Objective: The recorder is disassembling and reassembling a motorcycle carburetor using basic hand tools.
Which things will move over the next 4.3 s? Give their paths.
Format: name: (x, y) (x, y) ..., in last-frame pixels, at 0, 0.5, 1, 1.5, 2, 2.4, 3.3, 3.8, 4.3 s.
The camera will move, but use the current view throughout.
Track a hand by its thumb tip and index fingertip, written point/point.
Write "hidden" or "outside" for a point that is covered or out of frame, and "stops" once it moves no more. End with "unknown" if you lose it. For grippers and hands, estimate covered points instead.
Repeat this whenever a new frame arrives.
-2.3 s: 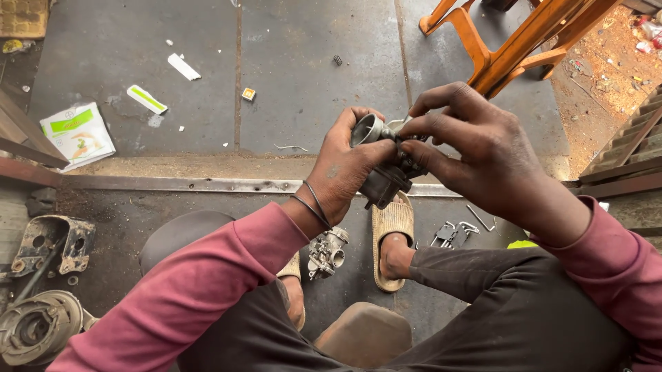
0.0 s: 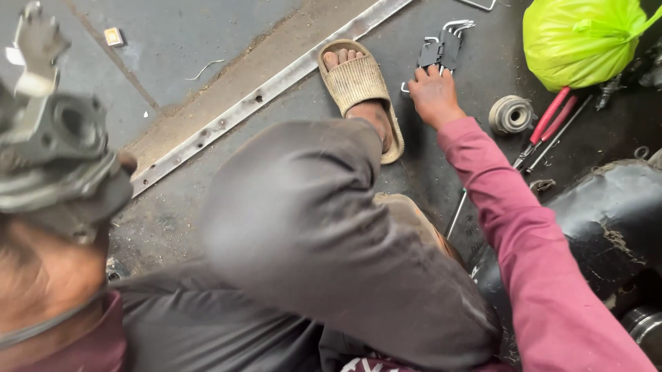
dark grey carburetor: (57, 145) (53, 207) (112, 252) (111, 237) (124, 238) (117, 223) (64, 188) (83, 186) (87, 184)
long silver hex key: (412, 90) outside outside outside outside outside outside outside outside
left hand: outside outside (37, 263)/(55, 192) (50, 248)/(68, 184) (62, 247)/(82, 182) (68, 232)/(80, 177) (9, 209)/(8, 132) (37, 205)/(22, 129) (43, 199)/(25, 128)
right hand: (414, 94)/(414, 88) outside outside outside outside outside outside outside outside

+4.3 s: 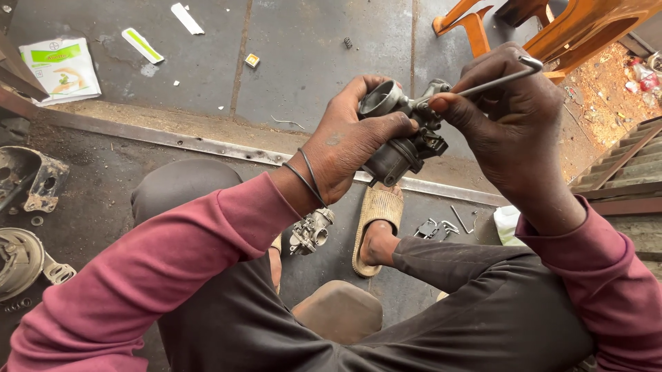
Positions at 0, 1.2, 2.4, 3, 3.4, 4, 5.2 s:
long silver hex key: (488, 85) (485, 100) (533, 64) (522, 98) (484, 88) (521, 69) (508, 80)
left hand: (410, 123)/(398, 89) (411, 120)/(399, 90) (408, 118)/(395, 84) (402, 113)/(388, 80) (408, 121)/(395, 86) stops
right hand: (431, 102)/(459, 97) (429, 101)/(461, 112) (529, 65)/(503, 108) (501, 114)/(484, 99) (478, 97)/(490, 81) (506, 71)/(537, 60) (475, 91)/(484, 78)

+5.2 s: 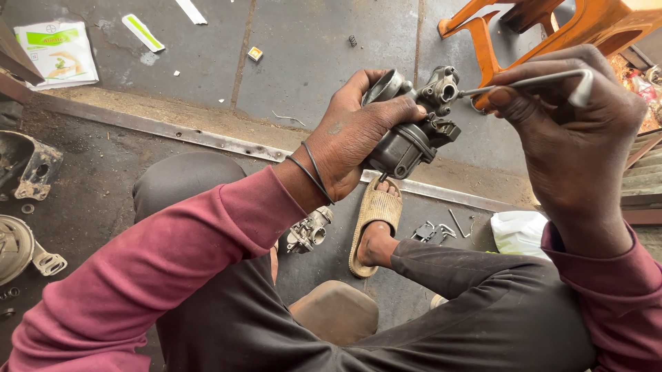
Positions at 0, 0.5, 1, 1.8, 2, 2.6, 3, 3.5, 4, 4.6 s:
dark grey carburetor: (412, 122) (414, 121) (415, 126) (416, 127) (414, 123) (415, 126) (415, 124) (414, 128) (419, 133) (417, 133)
long silver hex key: (525, 83) (541, 76) (542, 72) (531, 86) (532, 86) (538, 97) (536, 97) (527, 91) (519, 103) (506, 110)
left hand: (418, 109)/(404, 85) (419, 110)/(406, 83) (422, 116)/(409, 88) (421, 117)/(407, 89) (420, 112)/(406, 84) (421, 117)/(406, 86) (421, 113)/(406, 84) (424, 119)/(408, 87) stops
right hand: (491, 92)/(501, 79) (486, 92)/(492, 75) (484, 92)/(501, 74) (492, 92)/(484, 89) (501, 95)/(485, 85) (489, 94)/(512, 97) (488, 103)/(489, 89) (483, 99)/(498, 105) (488, 101)/(496, 91) (468, 114)/(482, 101)

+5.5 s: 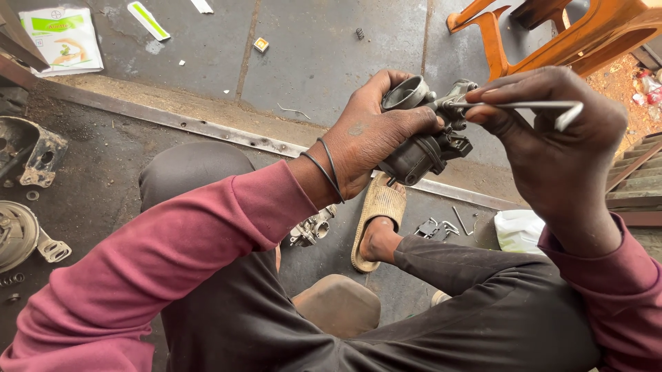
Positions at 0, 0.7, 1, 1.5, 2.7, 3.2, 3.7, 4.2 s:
dark grey carburetor: (427, 129) (426, 124) (425, 126) (425, 120) (420, 120) (419, 132) (415, 127) (410, 85)
long silver hex key: (517, 104) (524, 101) (521, 99) (521, 97) (493, 106) (498, 119) (493, 120) (464, 99)
left hand: (436, 121)/(424, 87) (436, 117)/(421, 84) (435, 119)/(422, 86) (437, 119)/(419, 83) (432, 116)/(423, 77) (438, 133)/(428, 85) (432, 132)/(428, 86) (429, 86)/(407, 43)
right hand: (474, 110)/(488, 99) (476, 105)/(482, 95) (473, 103)/(481, 96) (475, 97)/(487, 97) (519, 120)/(518, 104) (556, 107)/(535, 100) (548, 115)/(522, 93) (461, 120)/(464, 121)

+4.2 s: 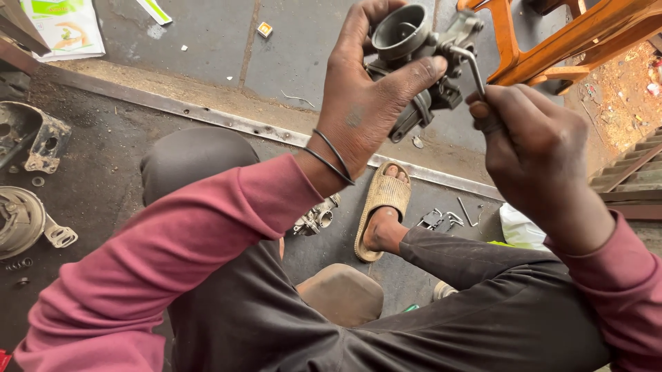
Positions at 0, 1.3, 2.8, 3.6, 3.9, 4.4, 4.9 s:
dark grey carburetor: (422, 67) (448, 98) (433, 121) (434, 66) (431, 38) (442, 48) (463, 76)
long silver hex key: (479, 83) (537, 77) (521, 106) (485, 60) (496, 53) (559, 66) (564, 64)
left hand: (442, 69)/(420, 22) (461, 79)/(460, 29) (452, 112)/(460, 73) (439, 35)/(434, 37) (470, 20)/(436, 34) (448, 4)/outside (462, 36)/(466, 28)
right hand: (475, 106)/(479, 106) (579, 90)/(558, 82) (572, 93)/(546, 80) (488, 86)/(484, 90) (464, 78)/(457, 90) (531, 86)/(521, 88) (623, 100)/(592, 77)

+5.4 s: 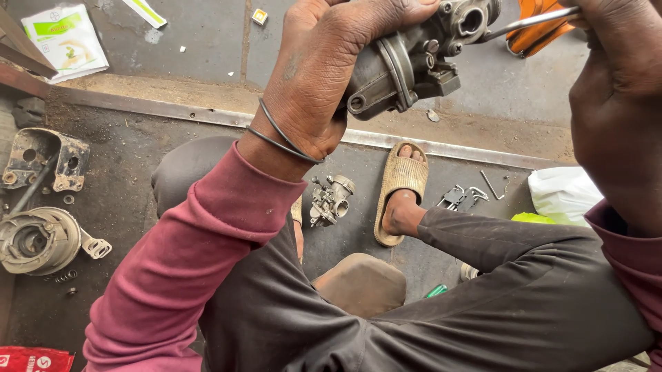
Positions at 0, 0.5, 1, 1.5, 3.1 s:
dark grey carburetor: (417, 52) (418, 61) (392, 34) (447, 39) (433, 37)
long silver hex key: (540, 19) (548, 33) (492, 26) hidden (530, 16)
left hand: (401, 10)/(421, 1) (404, 27)/(429, 28) outside (442, 71)/(429, 6) (434, 78)/(454, 3)
right hand: (613, 36)/(579, 19) (630, 45)/(583, 11) (508, 61)/(489, 43) (452, 90)/(422, 86) outside/(575, 45)

